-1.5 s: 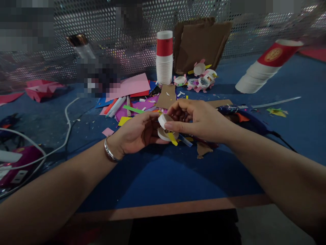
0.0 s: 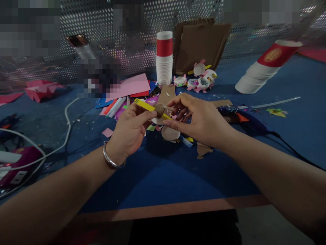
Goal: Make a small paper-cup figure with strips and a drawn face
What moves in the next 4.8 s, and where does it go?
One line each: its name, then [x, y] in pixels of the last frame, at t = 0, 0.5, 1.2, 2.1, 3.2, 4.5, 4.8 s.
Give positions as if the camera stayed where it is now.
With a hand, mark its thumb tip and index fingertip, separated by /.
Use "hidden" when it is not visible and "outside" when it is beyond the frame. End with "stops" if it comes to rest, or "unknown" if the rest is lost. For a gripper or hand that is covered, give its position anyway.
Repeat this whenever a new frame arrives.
white cup base with yellow strip: [161, 114] [163, 122] [163, 116] [150, 108] [156, 112] [164, 112] [163, 115]
plain white cup base: [171, 133] [171, 133] [171, 133] [170, 132] [168, 113] [172, 112] [170, 116]
left hand: [161, 112]/[155, 105] [168, 122]/[170, 115] [167, 121]/[167, 116] [153, 109]/[150, 108] [169, 117]/[161, 122] [164, 117]/[164, 119] [173, 117]/[164, 118]
right hand: [162, 123]/[168, 110] [168, 121]/[168, 114] [168, 123]/[173, 120] [179, 131]/[163, 129] [164, 124]/[163, 102] [166, 122]/[173, 110] [170, 123]/[171, 112]

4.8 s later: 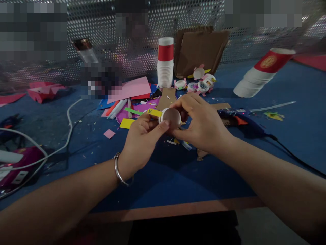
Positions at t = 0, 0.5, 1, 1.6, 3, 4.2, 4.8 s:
white cup base with yellow strip: [164, 117] [161, 118] [160, 119] [160, 124] [163, 120] [160, 118] [162, 115]
plain white cup base: [171, 118] [161, 114] [160, 116] [160, 121] [163, 118] [160, 116] [162, 112]
left hand: [175, 119]/[165, 120] [160, 111]/[161, 113] [162, 111]/[157, 109] [162, 111]/[151, 101] [168, 133]/[161, 102] [160, 119]/[158, 118] [171, 124]/[159, 115]
right hand: [171, 125]/[172, 114] [170, 122]/[167, 116] [172, 123]/[168, 123] [170, 128]/[168, 132] [173, 125]/[171, 131] [173, 125]/[163, 117] [176, 117]/[171, 113]

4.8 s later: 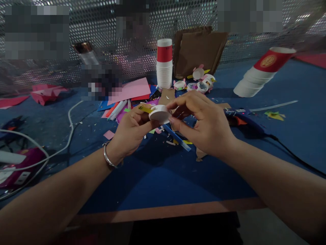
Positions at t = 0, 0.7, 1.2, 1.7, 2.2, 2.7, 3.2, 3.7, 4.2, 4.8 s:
white cup base with yellow strip: [159, 116] [161, 121] [163, 121] [162, 123] [162, 125] [162, 124] [163, 124] [164, 124] [164, 124] [160, 123]
plain white cup base: [160, 113] [165, 119] [167, 121] [167, 122] [166, 125] [167, 124] [167, 123] [168, 123] [168, 124] [159, 119]
left hand: [169, 124]/[157, 116] [175, 133]/[157, 127] [167, 140]/[164, 125] [164, 114]/[161, 116] [163, 116]/[157, 116] [160, 114]/[158, 112] [161, 112]/[160, 115] [164, 115]/[163, 117] [170, 115]/[161, 119] [169, 124]/[159, 118]
right hand: [174, 118]/[168, 114] [166, 125]/[161, 114] [162, 132]/[159, 115] [163, 133]/[156, 116] [165, 133]/[156, 122] [165, 132]/[155, 123] [164, 133]/[158, 119] [167, 131]/[162, 119] [165, 134]/[166, 119] [168, 123]/[165, 122]

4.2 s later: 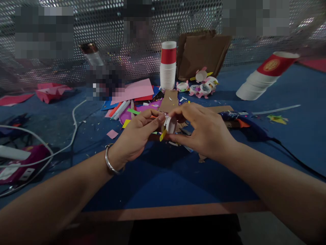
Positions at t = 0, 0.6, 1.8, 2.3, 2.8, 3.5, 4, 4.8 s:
white cup base with yellow strip: [169, 125] [164, 123] [165, 125] [168, 124] [162, 111] [165, 115] [165, 124] [163, 134]
plain white cup base: [172, 125] [163, 120] [165, 123] [169, 121] [162, 110] [165, 111] [165, 122] [164, 132]
left hand: [175, 116]/[166, 120] [173, 125]/[163, 119] [173, 131]/[166, 123] [174, 130]/[167, 122] [164, 118]/[156, 102] [162, 107]/[159, 107] [165, 112]/[161, 111] [168, 121]/[165, 123]
right hand: [169, 134]/[170, 120] [172, 124]/[169, 123] [172, 123]/[173, 124] [172, 123]/[175, 122] [180, 112]/[178, 111] [179, 114]/[178, 113] [171, 125]/[170, 129] [167, 134]/[167, 138]

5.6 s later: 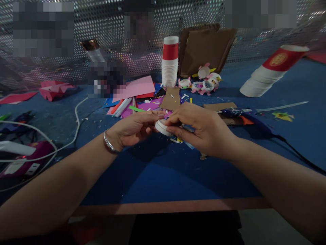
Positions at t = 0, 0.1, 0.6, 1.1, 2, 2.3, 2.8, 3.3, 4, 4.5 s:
white cup base with yellow strip: [164, 129] [164, 127] [164, 120] [164, 112] [163, 108] [161, 106] [165, 107] [161, 104] [166, 112] [172, 114]
plain white cup base: [165, 126] [164, 125] [165, 118] [164, 110] [163, 107] [161, 104] [165, 105] [161, 102] [167, 112] [175, 113]
left hand: [165, 116]/[166, 114] [165, 114]/[165, 113] [164, 109]/[166, 114] [163, 115]/[164, 113] [166, 110]/[165, 104] [166, 110]/[158, 103] [174, 116]/[164, 111] [164, 107]/[157, 110] [173, 114]/[171, 119] [177, 113]/[170, 112]
right hand: [169, 129]/[165, 132] [170, 127]/[164, 130] [171, 123]/[164, 126] [180, 111]/[170, 112] [175, 118]/[179, 125] [175, 115]/[178, 123] [175, 117]/[173, 121] [176, 116]/[174, 120] [177, 112]/[172, 109] [185, 107]/[177, 111]

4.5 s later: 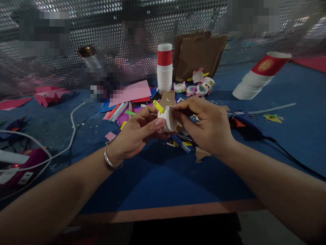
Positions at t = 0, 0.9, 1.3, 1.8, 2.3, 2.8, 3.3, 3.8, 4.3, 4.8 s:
white cup base with yellow strip: [167, 119] [159, 110] [161, 112] [163, 115] [166, 145] [163, 156] stops
plain white cup base: [170, 118] [161, 109] [163, 111] [166, 114] [166, 145] [163, 156] stops
yellow paper piece: [124, 125] [124, 125] [124, 125] [124, 125] [124, 125] [138, 125] [129, 120] [126, 120] stops
light green paper strip: hidden hidden hidden hidden hidden [150, 131] [150, 131] [140, 132] hidden hidden
left hand: [170, 120]/[164, 118] [167, 112]/[158, 100] [171, 128]/[157, 106] [173, 134]/[165, 109] [167, 160]/[168, 134] [144, 130]/[146, 119] [140, 116]/[140, 109] [143, 130]/[138, 130] [158, 123]/[162, 122] [170, 124]/[173, 125]
right hand: [178, 113]/[171, 116] [176, 110]/[172, 110] [166, 117]/[167, 123] [168, 124]/[173, 128] [184, 102]/[185, 107] [181, 118]/[181, 121] [181, 119]/[181, 121] [183, 122]/[181, 124] [181, 122]/[178, 126] [186, 112]/[183, 114]

